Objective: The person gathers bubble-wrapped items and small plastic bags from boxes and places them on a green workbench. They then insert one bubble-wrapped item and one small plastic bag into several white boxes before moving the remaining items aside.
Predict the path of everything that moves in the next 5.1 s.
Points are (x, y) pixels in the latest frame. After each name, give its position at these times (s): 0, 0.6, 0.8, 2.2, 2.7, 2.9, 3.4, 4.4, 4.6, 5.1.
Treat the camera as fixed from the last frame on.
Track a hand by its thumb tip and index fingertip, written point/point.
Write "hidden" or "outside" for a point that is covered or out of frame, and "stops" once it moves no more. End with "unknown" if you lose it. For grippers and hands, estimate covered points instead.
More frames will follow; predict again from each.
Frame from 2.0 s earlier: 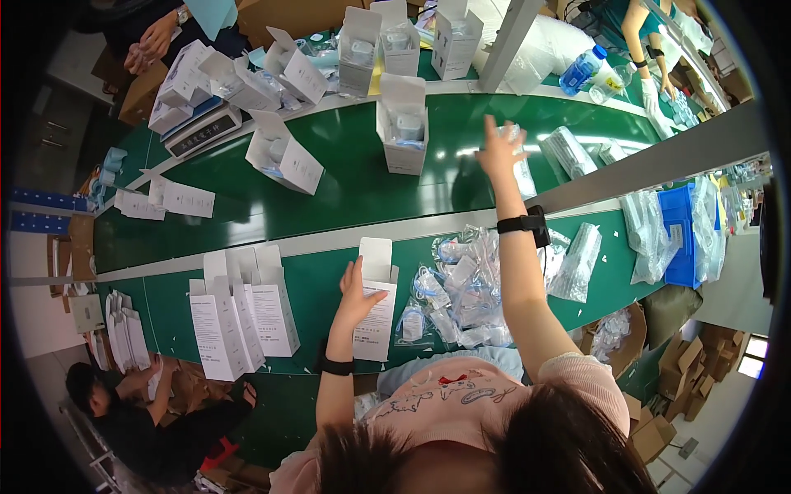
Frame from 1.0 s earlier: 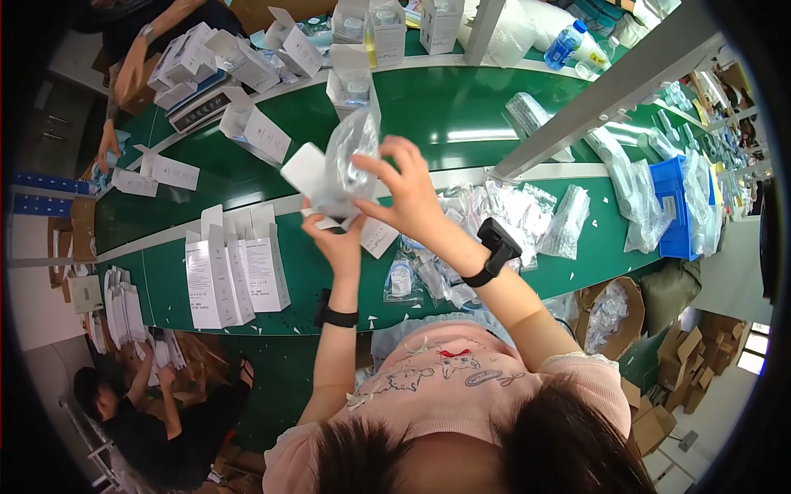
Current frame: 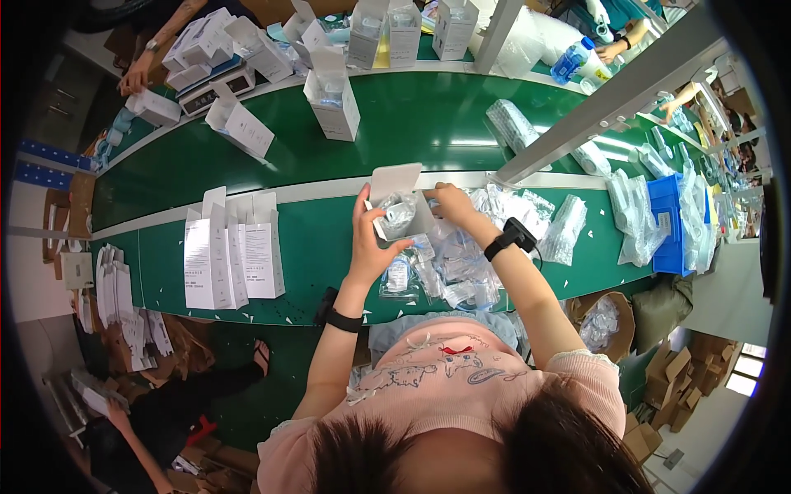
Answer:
white product box: (398, 207) (373, 212) (364, 207) (349, 88) stops
white product box: (261, 253) (261, 253) (261, 253) (362, 200) (352, 216) (362, 230) (346, 234) (375, 216) stops
bubble-wrapped item: (513, 127) (513, 127) (513, 127) (448, 121) (336, 194) (358, 212) (354, 245) hidden hidden hidden
small plastic accessory bag: (433, 201) (378, 213) (368, 216) hidden hidden hidden hidden hidden hidden hidden
small plastic accessory bag: hidden (405, 180) (405, 180) (405, 180) (405, 180) (405, 180) (375, 181) (382, 212) (381, 218) (372, 233)
left hand: (407, 235)/(381, 214) (369, 222)/(362, 214) (355, 223)/(336, 206) (374, 229)/(345, 191) (381, 238)/(343, 228) (388, 260)/(353, 250) (367, 262)/(334, 239) (365, 219)/(359, 216) stops
right hand: (435, 207)/(428, 192) (402, 240)/(398, 230) (397, 248)/(385, 224) (452, 115)/(490, 86) (361, 221)/(358, 187) (374, 225)/(367, 198) (387, 170)/(368, 154) (412, 225)/(402, 215) (409, 234)/(393, 220) (392, 257)/(383, 239)

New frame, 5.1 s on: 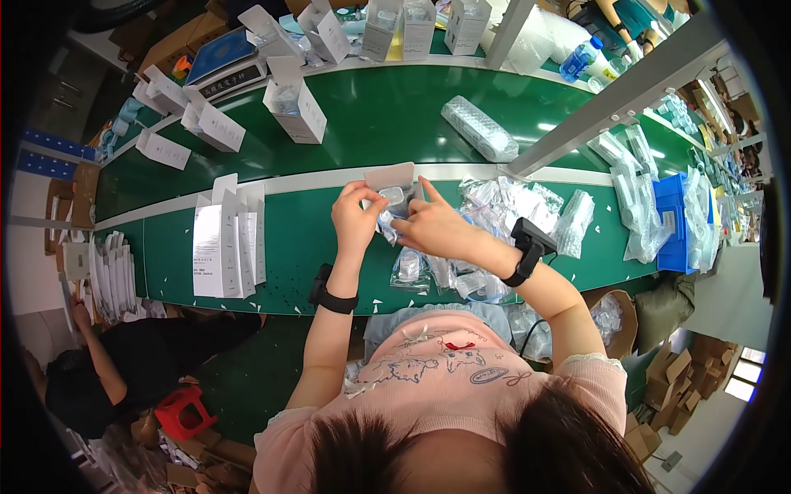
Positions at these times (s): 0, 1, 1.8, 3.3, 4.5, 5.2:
white product box: (392, 200) (367, 71) (263, 83) stops
white product box: (213, 246) (315, 220) (376, 203) (385, 197) (377, 172) (399, 73)
white product box: hidden (230, 249) (230, 249) (230, 249) (230, 249) (382, 241)
bubble-wrapped item: (480, 128) (480, 128) (454, 108) (389, 195) hidden hidden
small plastic accessory bag: hidden hidden hidden (471, 195) (382, 197) hidden
left hand: (384, 202)/(376, 199) (321, 263)/(318, 223) (386, 228)/(356, 188) (378, 217)/(368, 208) (248, 239)/(209, 220) (398, 249)/(378, 208)
right hand: (409, 245)/(401, 226) (371, 117)/(397, 65) (454, 130)/(468, 89) (479, 188)/(473, 176) (391, 232)/(400, 175) (460, 133)/(455, 95)

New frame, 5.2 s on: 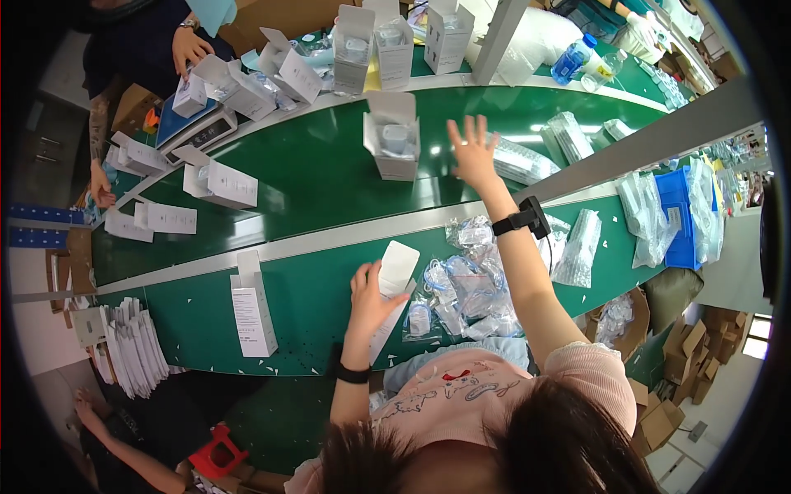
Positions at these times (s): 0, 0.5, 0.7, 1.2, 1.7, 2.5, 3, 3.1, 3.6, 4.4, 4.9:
white product box: (388, 296) (386, 266) (407, 258) (408, 263) (404, 283) (399, 293) (395, 150) (389, 131) (325, 185) stops
white product box: (253, 314) (253, 314) (253, 314) (253, 314) (253, 314) (253, 314) (356, 288) (391, 287) (390, 281) (386, 238) (409, 261)
bubble-wrapped item: (520, 162) (501, 162) (499, 167) (414, 268) (406, 274) hidden hidden hidden hidden hidden hidden
bubble-wrapped item: (570, 137) (570, 137) (570, 137) (570, 137) (570, 137) (570, 137) (570, 137) (570, 137) (506, 154) (428, 302) (434, 294)
small plastic accessory bag: (468, 232) (468, 232) (468, 232) (468, 232) (473, 230) (403, 267) hidden hidden hidden hidden hidden
left hand: (405, 301)/(379, 261) (400, 274)/(360, 243) (420, 271)/(381, 243) (430, 276)/(386, 269) (406, 287)/(387, 275) (312, 273)/(275, 261) (369, 316)/(326, 283) (397, 315)/(361, 276) (397, 287)/(364, 242) (413, 267)/(375, 255) (419, 282)/(379, 270)
right hand: (457, 163)/(448, 122) (493, 165)/(496, 145) (507, 174)/(521, 150) (427, 264)/(427, 237) (479, 227)/(474, 206) (416, 294)/(411, 259) (397, 176)/(412, 124) (395, 161)/(410, 107) (479, 145)/(488, 118) (405, 245)/(415, 218) (505, 224)/(504, 205)

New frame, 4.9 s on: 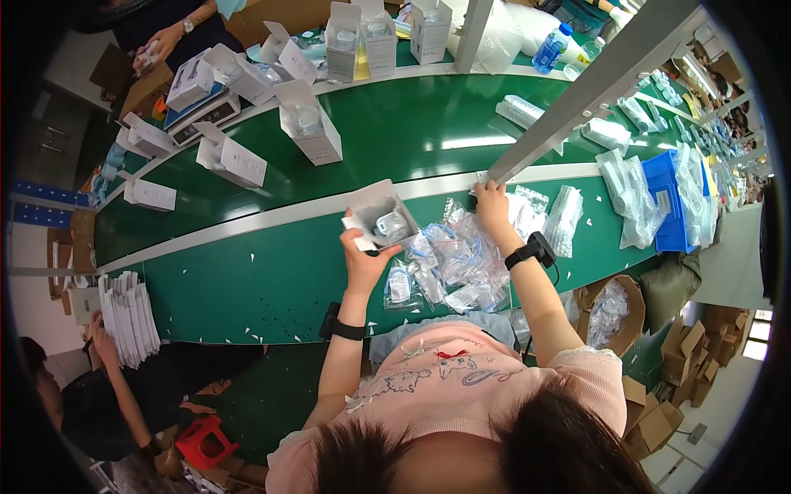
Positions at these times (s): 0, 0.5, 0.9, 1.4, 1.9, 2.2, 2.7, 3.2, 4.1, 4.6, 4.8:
white product box: (381, 217) (379, 218) (377, 217) (395, 218) (391, 131) (398, 125) (377, 130) stops
bubble-wrapped item: (524, 115) (524, 115) (524, 115) (524, 115) (524, 115) (524, 115) (496, 122) (606, 228) (628, 214) stops
bubble-wrapped item: (606, 133) (606, 133) (606, 133) (606, 133) (606, 133) (606, 133) (606, 133) (606, 133) (560, 131) (617, 186) (616, 217)
small plastic accessory bag: (484, 191) (389, 215) (370, 224) (369, 218) hidden hidden hidden hidden hidden hidden hidden
left hand: (394, 246)/(357, 232) (374, 229)/(367, 231) (365, 228)/(360, 229) (367, 232)/(349, 224) (348, 157)/(313, 146) (346, 146)/(297, 141) (427, 307)/(381, 279) (457, 290)/(442, 246) (552, 252)/(552, 211) (568, 255)/(560, 213) (582, 260)/(585, 218)
right hand: (482, 200)/(480, 182) (411, 218)/(412, 204) (387, 249)/(380, 232) (521, 215)/(527, 197) (556, 204)/(560, 192) (528, 154)/(532, 135) (478, 139)/(480, 121) (589, 241)/(603, 228) (540, 151)/(538, 120) (614, 204)/(616, 183) (612, 215)/(615, 187)

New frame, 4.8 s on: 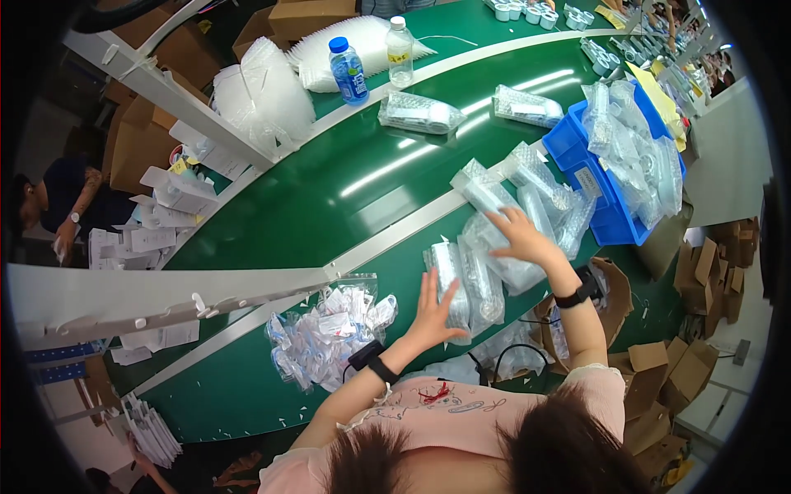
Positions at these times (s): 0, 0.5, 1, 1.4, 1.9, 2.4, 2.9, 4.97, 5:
bubble-wrapped item: (420, 114) (408, 121) (464, 260) (471, 261) (478, 273) (481, 280) (480, 272) (474, 269) (474, 269)
bubble-wrapped item: (528, 106) (528, 106) (528, 106) (510, 122) (550, 205) (509, 236) stops
left hand: (462, 324)/(449, 276) (462, 319)/(465, 282) (474, 308)/(432, 260) (470, 309)/(435, 260) (470, 303)/(459, 255) (477, 324)/(473, 279) (462, 303)/(465, 271) (414, 435)/(422, 425) (421, 435)/(428, 426)
right hand: (498, 250)/(492, 210) (427, 148)/(424, 120) (500, 178)/(495, 151) (501, 128)/(493, 111) (536, 186)/(552, 153) (494, 237)/(499, 210) (474, 320)/(475, 309) (452, 461)/(445, 459) (458, 462)/(451, 460)

